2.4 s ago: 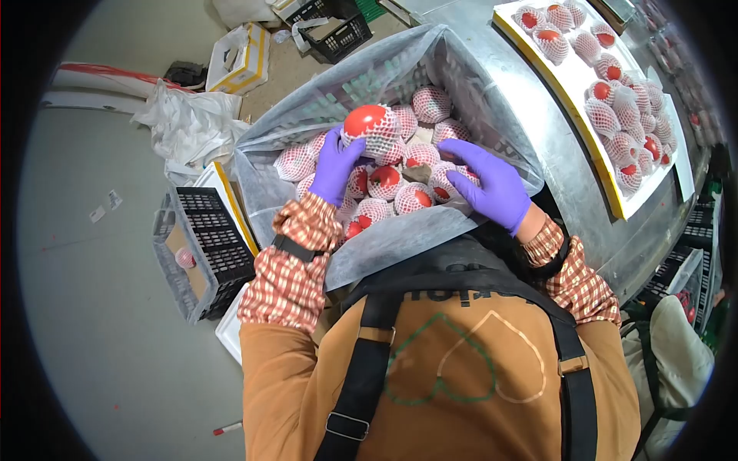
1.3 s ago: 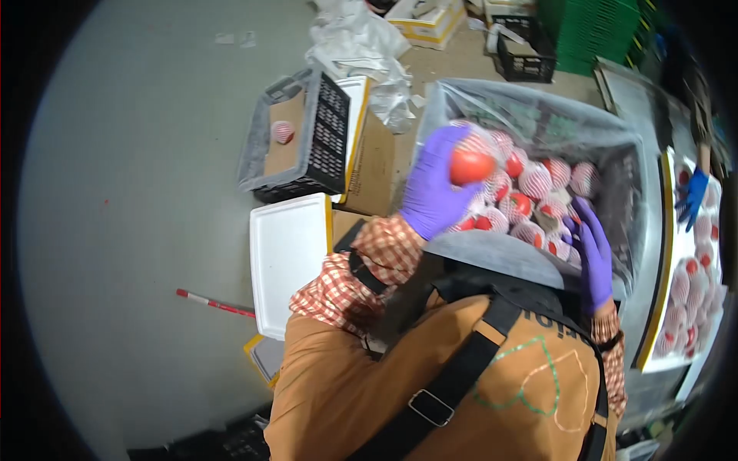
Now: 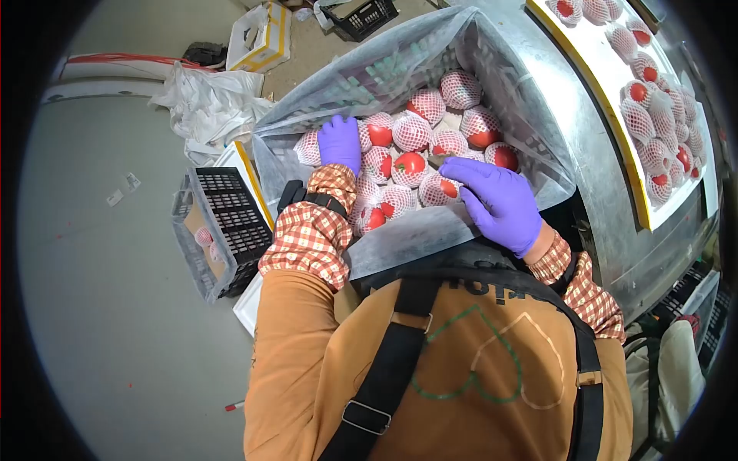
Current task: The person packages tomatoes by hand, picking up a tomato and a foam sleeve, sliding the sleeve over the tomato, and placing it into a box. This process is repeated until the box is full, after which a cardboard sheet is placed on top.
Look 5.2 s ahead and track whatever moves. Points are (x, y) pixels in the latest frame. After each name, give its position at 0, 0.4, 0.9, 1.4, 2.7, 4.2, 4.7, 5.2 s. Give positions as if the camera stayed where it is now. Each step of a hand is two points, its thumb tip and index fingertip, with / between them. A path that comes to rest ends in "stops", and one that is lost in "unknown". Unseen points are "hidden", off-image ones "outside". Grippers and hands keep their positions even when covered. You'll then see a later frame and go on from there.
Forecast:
tomato in foam net: (351, 137) (376, 130) (417, 167) (397, 173) (220, 247) hidden hidden hidden
red tomato: (310, 148) (310, 148) (310, 148) (310, 148) (310, 148) hidden hidden (338, 203)
white foam net sleeve: (310, 148) (310, 148) (310, 148) (310, 148) (310, 148) hidden hidden (335, 228)
left hand: (350, 131)/(349, 124) (388, 154)/(359, 114) (439, 207)/(379, 141) (351, 179)/(385, 140) (224, 255)/(218, 254) (319, 153)/(313, 137) (330, 163)/(319, 139) (351, 221)/(307, 202)
right hand: (465, 191)/(450, 170) (460, 186)/(451, 154) (447, 144)/(419, 129) (452, 173)/(438, 137) (419, 216)/(399, 205) (458, 220)/(438, 209) (446, 223)/(428, 210) (409, 182)/(392, 174)

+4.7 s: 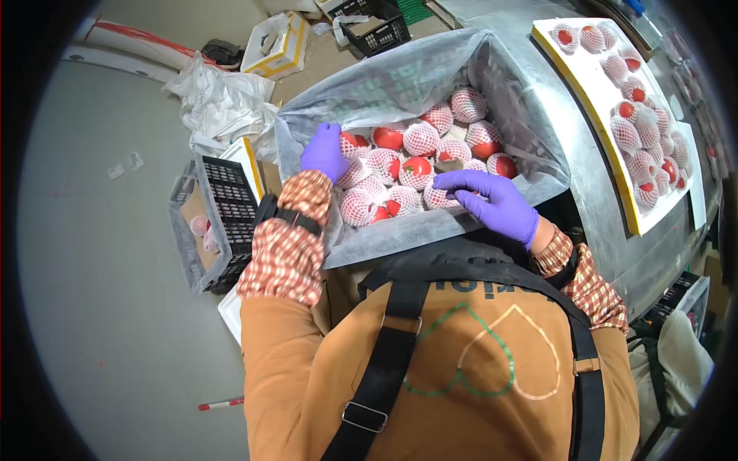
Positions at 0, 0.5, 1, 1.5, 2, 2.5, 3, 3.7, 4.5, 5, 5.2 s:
red tomato: hidden (365, 167) (400, 170) (377, 170) (422, 184) (455, 163) (498, 188) (558, 113) (508, 97) (548, 97) (588, 69)
white foam net sleeve: hidden (359, 191) (407, 145) (451, 178) (510, 129) (479, 149) (474, 157) (552, 109) (508, 91) (546, 100) (589, 70)
left hand: (346, 154)/(339, 131) (372, 191)/(340, 159) (425, 202)/(369, 146) (329, 160)/(387, 141) (400, 184)/(424, 147) (463, 196)/(452, 124) (468, 190)/(483, 165) (546, 153)/(564, 119) (535, 117)/(502, 76) (517, 139)/(497, 107) (399, 160)/(386, 139)
right hand: (459, 199)/(443, 187) (431, 156)/(411, 156) (432, 155)/(415, 140) (492, 159)/(463, 157) (531, 139)/(504, 105) (476, 169)/(454, 140) (543, 178)/(489, 153) (550, 133)/(559, 86) (540, 137)/(538, 91) (548, 115)/(546, 69) (591, 69)/(589, 64)

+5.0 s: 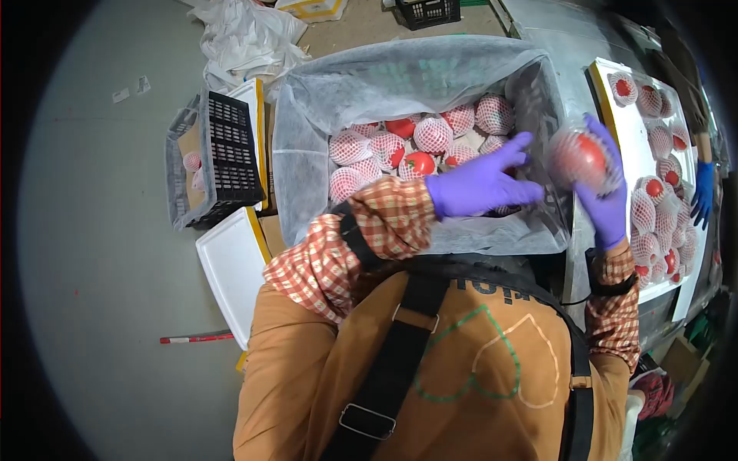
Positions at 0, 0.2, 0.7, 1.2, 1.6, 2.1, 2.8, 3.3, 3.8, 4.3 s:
red tomato: (582, 159) (635, 135) (642, 153) (640, 164) stops
white foam net sleeve: (579, 159) (635, 135) (642, 153) (639, 167) stops
tomato in foam net: (349, 146) (349, 146) (379, 147) (430, 152) (439, 164) (420, 169) (184, 193) hidden hidden hidden
red tomato: (347, 184) (347, 184) (347, 184) (347, 184) (347, 184) (347, 184) (347, 184) (347, 184) (346, 182) (370, 167)
white foam net sleeve: (347, 184) (347, 184) (347, 184) (347, 184) (347, 184) (347, 184) (347, 184) (347, 184) (346, 182) (372, 167)
left hand: (530, 196)/(524, 144) (402, 157)/(396, 130) (357, 148)/(354, 131) (424, 137)/(438, 137) (439, 229)/(410, 141) (426, 198)/(407, 135) (190, 190)/(173, 195) (197, 144)/(192, 134) (359, 200)/(360, 170) (374, 194)/(365, 159)
right hand: (575, 180)/(594, 128) (638, 138)/(638, 129) (636, 151)/(646, 137) (453, 212)/(481, 133) (448, 157)/(439, 137) (454, 164)/(440, 150) (419, 208)/(412, 186) (423, 207)/(414, 186) (496, 213)/(491, 189) (498, 219)/(494, 192)

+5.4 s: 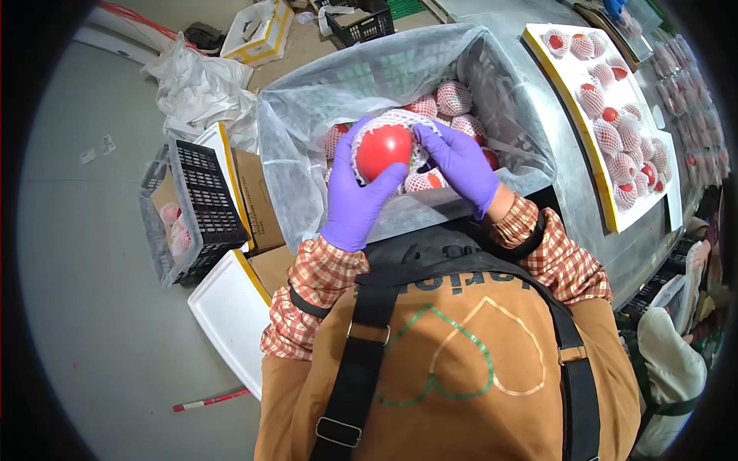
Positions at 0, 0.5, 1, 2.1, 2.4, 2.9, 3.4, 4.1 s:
red tomato: (385, 151) (382, 152) (396, 136) (485, 166) (529, 167) (545, 89) (593, 79) (593, 79)
white foam net sleeve: (401, 127) (451, 135) (496, 101) (465, 130) (510, 128) (543, 87) (591, 80) (591, 80)
left hand: (405, 167)/(363, 125) (324, 142)/(389, 125) (419, 154)/(386, 104) (460, 153)/(467, 129) (526, 138)/(521, 114) (552, 130)/(554, 82) (401, 139)/(390, 118) (421, 137)/(402, 109)
right hand: (420, 130)/(405, 126) (499, 122)/(463, 105) (502, 126)/(490, 98) (539, 164)/(483, 125) (587, 171)/(517, 126) (556, 97)/(556, 74) (599, 104)/(590, 100) (507, 145)/(501, 124)

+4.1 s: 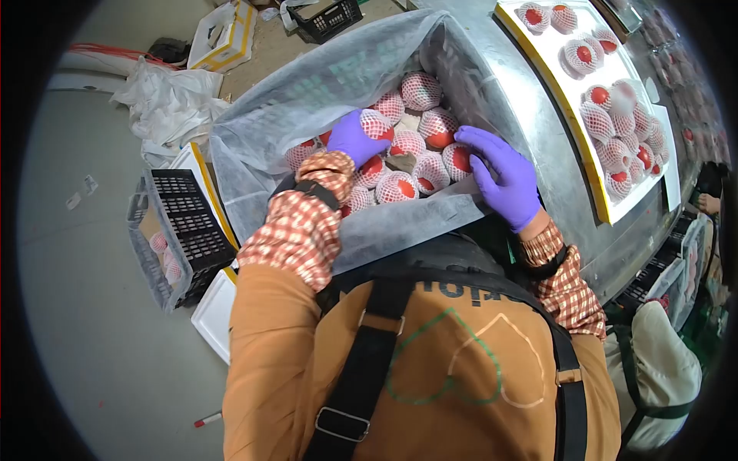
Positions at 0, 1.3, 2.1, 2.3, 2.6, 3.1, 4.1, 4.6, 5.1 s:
tomato in foam net: (372, 128) (291, 176) (148, 204) stops
tomato in foam net: (387, 107) (387, 107) (387, 107) (387, 107) (387, 107) (387, 107) (359, 129) (131, 240) (154, 236)
left hand: (386, 144)/(364, 114) (280, 235)/(218, 204) (152, 224)/(152, 216) (164, 185)/(156, 170) (274, 171)/(278, 141) (362, 172)/(361, 149) (375, 144)/(348, 113) (130, 233)/(125, 231) (350, 175)/(345, 159)
right hand: (474, 159)/(466, 136) (393, 210)/(379, 175) (375, 223)/(358, 207) (376, 221)/(359, 206) (389, 216)/(368, 201) (478, 181)/(463, 163) (472, 184)/(463, 161) (454, 180)/(443, 162) (458, 171)/(450, 149)

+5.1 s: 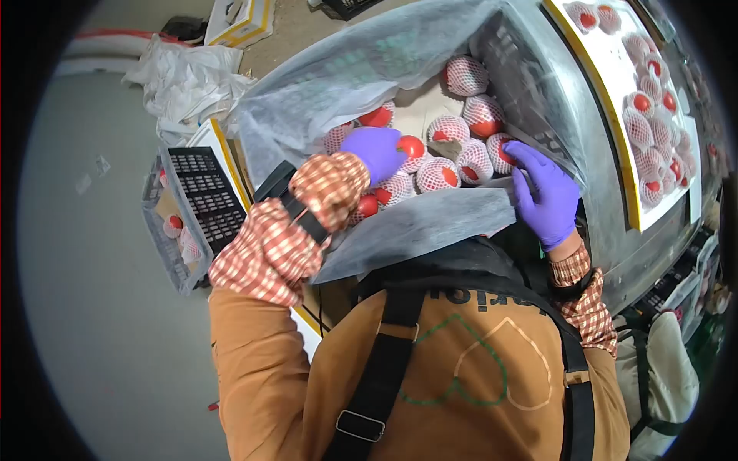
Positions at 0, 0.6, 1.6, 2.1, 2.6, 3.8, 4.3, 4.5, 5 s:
tomato in foam net: (376, 114) (388, 108) (161, 225) (149, 238) hidden hidden hidden hidden hidden
tomato in foam net: (368, 147) (368, 147) (368, 147) (368, 147) (373, 144) (159, 221) hidden hidden hidden
tomato in foam net: (339, 138) (339, 138) (339, 138) (339, 138) (339, 138) (339, 138) (339, 138) (340, 146) (342, 172)
left hand: (397, 161)/(389, 143) (399, 117)/(373, 96) (167, 217)/(167, 213) (207, 155)/(215, 129) (374, 153)/(380, 129) (143, 221)/(145, 222) (360, 155)/(363, 138) (350, 149)/(350, 132) (346, 141)/(341, 130)
right hand: (519, 171)/(514, 147) (526, 186)/(518, 158) (515, 170)/(505, 151) (516, 166)/(508, 145) (521, 174)/(514, 150) (521, 167)/(509, 147) (524, 166)/(517, 142) (526, 172)/(520, 146) (521, 177)/(510, 153)

